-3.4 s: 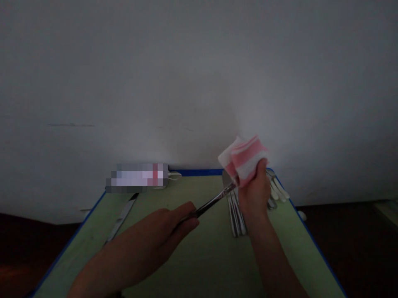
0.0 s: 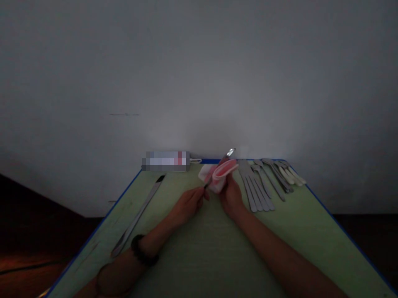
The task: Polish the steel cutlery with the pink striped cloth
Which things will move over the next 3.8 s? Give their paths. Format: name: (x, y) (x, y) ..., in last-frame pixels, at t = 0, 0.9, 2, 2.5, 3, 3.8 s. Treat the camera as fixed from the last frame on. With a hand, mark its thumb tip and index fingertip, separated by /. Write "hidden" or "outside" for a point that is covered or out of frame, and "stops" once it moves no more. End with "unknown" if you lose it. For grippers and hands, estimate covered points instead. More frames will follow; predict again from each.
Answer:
pink and white striped cloth: (209, 179) (221, 176) (211, 174) (210, 174) (212, 178) (213, 180)
steel table knife: (216, 172) (217, 181) (216, 185) (215, 186) (215, 190) (213, 192)
left hand: (204, 189)/(207, 200) (208, 195)/(211, 193) (210, 190)/(208, 207) (208, 186)/(207, 207) (210, 190)/(209, 210) (203, 188)/(208, 211)

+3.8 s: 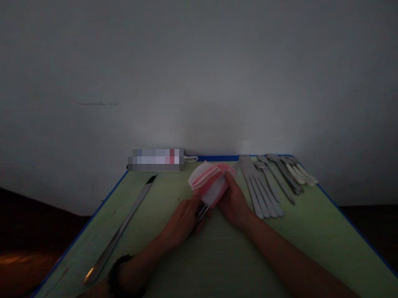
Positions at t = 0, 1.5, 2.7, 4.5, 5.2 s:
steel table knife: (212, 198) (218, 201) (214, 203) (222, 193) (220, 191)
left hand: (199, 194)/(206, 221) (215, 219)/(210, 224) (215, 218)/(209, 226) (214, 211)/(211, 227) (212, 207)/(210, 220)

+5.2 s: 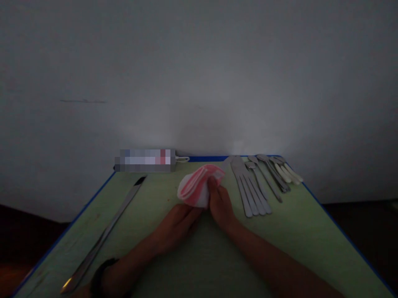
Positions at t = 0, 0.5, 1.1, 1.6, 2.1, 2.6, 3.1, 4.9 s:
pink and white striped cloth: (200, 185) (218, 170) (213, 170) (204, 178) (214, 179) (202, 174) (197, 180) (232, 148)
steel table knife: (211, 191) (209, 190) (211, 187) (212, 184) (212, 203) (209, 172) (207, 173) (215, 179)
left hand: (203, 207)/(200, 221) (200, 205)/(204, 195) (199, 202)/(203, 190) (199, 197)/(201, 207) (209, 220)/(208, 216) (197, 194)/(200, 209) (196, 197)/(198, 212) (201, 207)/(203, 212)
right hand: (211, 177)/(208, 197) (229, 168)/(222, 165) (230, 169)/(220, 164) (217, 175)/(208, 175) (211, 181)/(211, 181) (221, 171)/(211, 173) (207, 184)/(203, 181) (243, 150)/(232, 154)

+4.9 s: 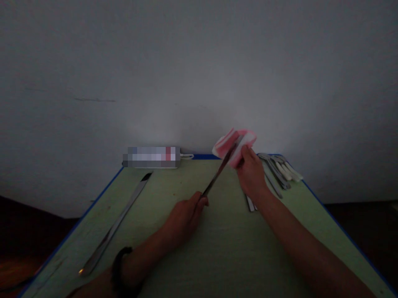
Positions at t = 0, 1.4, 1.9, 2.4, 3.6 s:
pink and white striped cloth: (234, 146) (216, 179) (233, 164) (234, 154) (228, 160)
steel table knife: (218, 175) (211, 197) (219, 190) (210, 175) (198, 170)
left hand: (205, 200)/(206, 206) (211, 209)/(205, 225) (210, 210)/(202, 228) (192, 193)/(188, 210) (189, 188)/(188, 206)
right hand: (245, 147)/(234, 151) (220, 173)/(213, 176) (235, 157)/(235, 166) (243, 155)/(239, 155) (230, 167)/(232, 164)

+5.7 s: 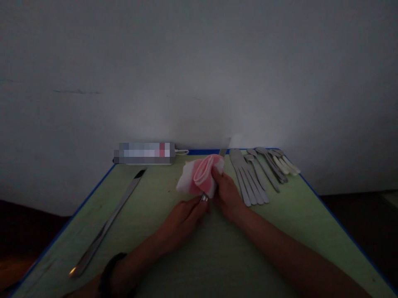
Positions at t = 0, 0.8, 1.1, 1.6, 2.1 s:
pink and white striped cloth: (201, 175) (206, 171) (211, 166) (207, 169) (204, 173)
steel table knife: (211, 181) (216, 181) (216, 190) (220, 184) (211, 181)
left hand: (206, 203)/(208, 216) (206, 205)/(201, 223) (209, 209)/(211, 223) (211, 202)/(206, 222) (208, 197)/(204, 213)
right hand: (214, 168)/(206, 172) (220, 163)/(213, 170) (223, 161)/(218, 170) unknown

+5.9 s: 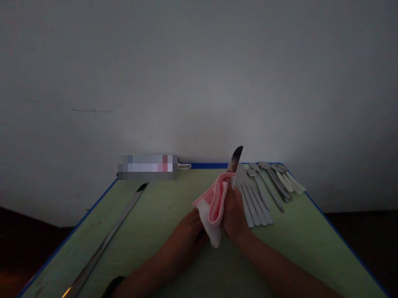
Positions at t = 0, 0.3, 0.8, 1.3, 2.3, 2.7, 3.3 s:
pink and white striped cloth: (214, 206) (241, 180) (230, 177) (215, 192) (211, 191) (210, 193) (211, 189)
steel table knife: (221, 197) (225, 213) (221, 214) (203, 194) (210, 196) (210, 198) (206, 213)
left hand: (215, 230)/(224, 223) (213, 235)/(213, 238) (211, 241)/(213, 242) (201, 207)/(204, 208) (205, 213)/(207, 199) (204, 212)/(208, 196) (207, 220)/(212, 206)
right hand: (224, 180)/(223, 200) (251, 165)/(249, 180) (242, 159)/(231, 161) (227, 179)/(216, 182) (229, 178)/(214, 178) (222, 183)/(214, 181) (216, 184)/(214, 184)

